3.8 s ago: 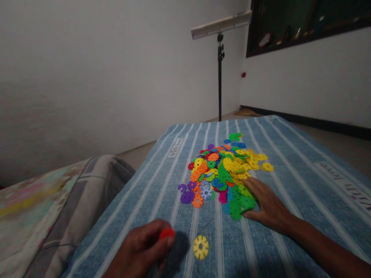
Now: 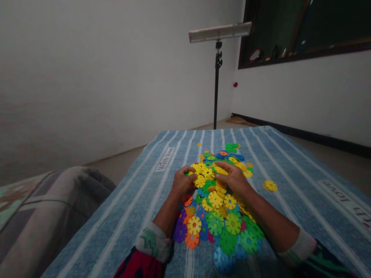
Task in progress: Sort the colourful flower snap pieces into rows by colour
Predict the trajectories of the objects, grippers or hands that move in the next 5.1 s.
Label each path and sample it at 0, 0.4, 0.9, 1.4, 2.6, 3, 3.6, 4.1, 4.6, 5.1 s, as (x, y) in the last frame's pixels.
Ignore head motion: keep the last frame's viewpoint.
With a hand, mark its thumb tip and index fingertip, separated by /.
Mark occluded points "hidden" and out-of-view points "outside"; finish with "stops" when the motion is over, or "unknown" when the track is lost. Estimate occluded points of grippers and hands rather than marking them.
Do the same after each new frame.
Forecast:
pile of colourful flower snap pieces: (216, 201) (213, 199) (213, 195) (216, 199) (224, 199) (220, 201) (219, 191) (217, 195) (219, 194) (210, 192)
left hand: (198, 176)/(196, 172) (191, 178)/(193, 170) (193, 184)/(195, 183) (195, 185)/(197, 186) (196, 185)/(198, 187) (195, 184)/(197, 183) (191, 180)/(194, 176) (191, 180)/(193, 178) (225, 245)/(227, 215) outside/(256, 265)
right hand: (216, 176)/(214, 164) (226, 213)/(217, 196) (222, 207)/(219, 203) (220, 178)/(208, 166) (243, 165)/(238, 155) (217, 173)/(214, 164) (202, 233)/(196, 220) (213, 199)/(210, 195) (259, 241)/(259, 200) (213, 193)/(220, 171)

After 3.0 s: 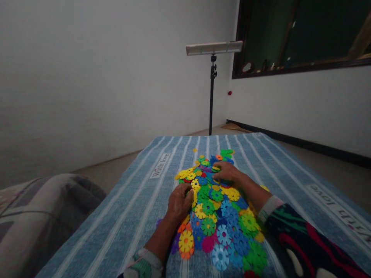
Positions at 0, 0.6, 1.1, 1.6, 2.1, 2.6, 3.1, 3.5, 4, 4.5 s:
pile of colourful flower snap pieces: (216, 208) (215, 197) (213, 202) (214, 201) (206, 199) (206, 198) (203, 203) (202, 205) (212, 204) (212, 204)
left hand: (191, 191)/(193, 190) (187, 187)/(189, 183) (186, 187)/(189, 185) (221, 253)/(222, 221) outside/(252, 273) (234, 246)/(237, 236) (184, 198)/(184, 189) (181, 193)/(177, 199) (196, 171)/(194, 178) (202, 174)/(197, 173)
right hand: (213, 179)/(210, 171) (198, 242)/(191, 229) (209, 206)/(206, 202) (254, 249)/(254, 206) (209, 200)/(215, 178) (242, 179)/(245, 172) (215, 173)/(216, 167) (204, 178)/(205, 173) (239, 188)/(236, 187) (246, 189)/(245, 189)

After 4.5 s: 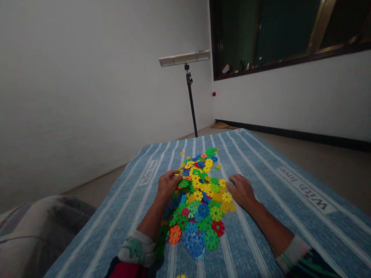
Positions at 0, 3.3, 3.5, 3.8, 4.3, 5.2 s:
pile of colourful flower snap pieces: (197, 201) (185, 195) (184, 197) (181, 200) (182, 203) (179, 204)
right hand: (228, 182)/(228, 182) (196, 166)/(195, 161) (198, 173)/(197, 166) (194, 178)/(188, 168) (208, 186)/(208, 180) (203, 199)/(201, 186)

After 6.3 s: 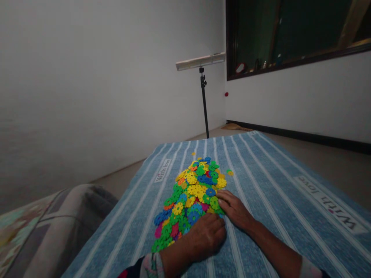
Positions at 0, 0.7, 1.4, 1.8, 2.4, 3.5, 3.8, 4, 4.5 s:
pile of colourful flower snap pieces: (190, 199) (191, 203) (191, 200) (190, 205) (195, 198) (195, 185) (193, 190) (192, 193) (189, 199)
left hand: (225, 236)/(224, 237) (223, 245)/(224, 245) (217, 233)/(218, 234) (230, 261)/(232, 261) (190, 252)/(183, 214) (196, 212)/(195, 190) (183, 222)/(187, 203) (192, 226)/(192, 204) (229, 239)/(225, 226)
right hand: (219, 201)/(213, 197) (218, 205)/(213, 203) (219, 206)/(214, 204) (220, 207)/(214, 207) (212, 233)/(209, 200) (198, 214)/(199, 188) (205, 214)/(203, 191) (215, 187)/(218, 173) (200, 173)/(204, 165)

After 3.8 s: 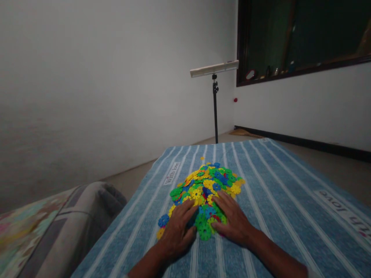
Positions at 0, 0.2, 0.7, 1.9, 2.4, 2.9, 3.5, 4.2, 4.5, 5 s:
pile of colourful flower snap pieces: (203, 195) (202, 198) (198, 204) stops
yellow flower snap piece: hidden hidden hidden hidden hidden hidden hidden (222, 183) (226, 177) (250, 180)
left hand: (193, 227)/(198, 208) (202, 232)/(202, 209) (241, 252)/(237, 237) (266, 260)/(260, 256) (266, 259)/(260, 257) (269, 266)/(260, 255) (268, 267)/(263, 256) (268, 268)/(262, 255) (267, 268)/(261, 255) (265, 265)/(259, 253)
right hand: (215, 221)/(213, 197) (225, 193)/(229, 179) (209, 177)/(214, 169) (225, 186)/(221, 183) (215, 194)/(202, 185) unknown

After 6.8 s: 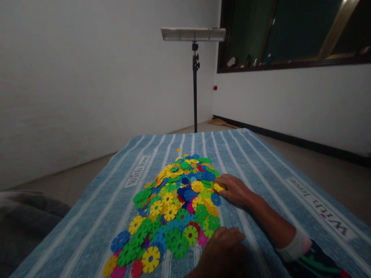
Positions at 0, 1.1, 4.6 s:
yellow flower snap piece: (219, 186) (229, 178) (221, 154)
right hand: (219, 191)/(219, 192) (232, 182)/(230, 184) (220, 156)/(221, 153)

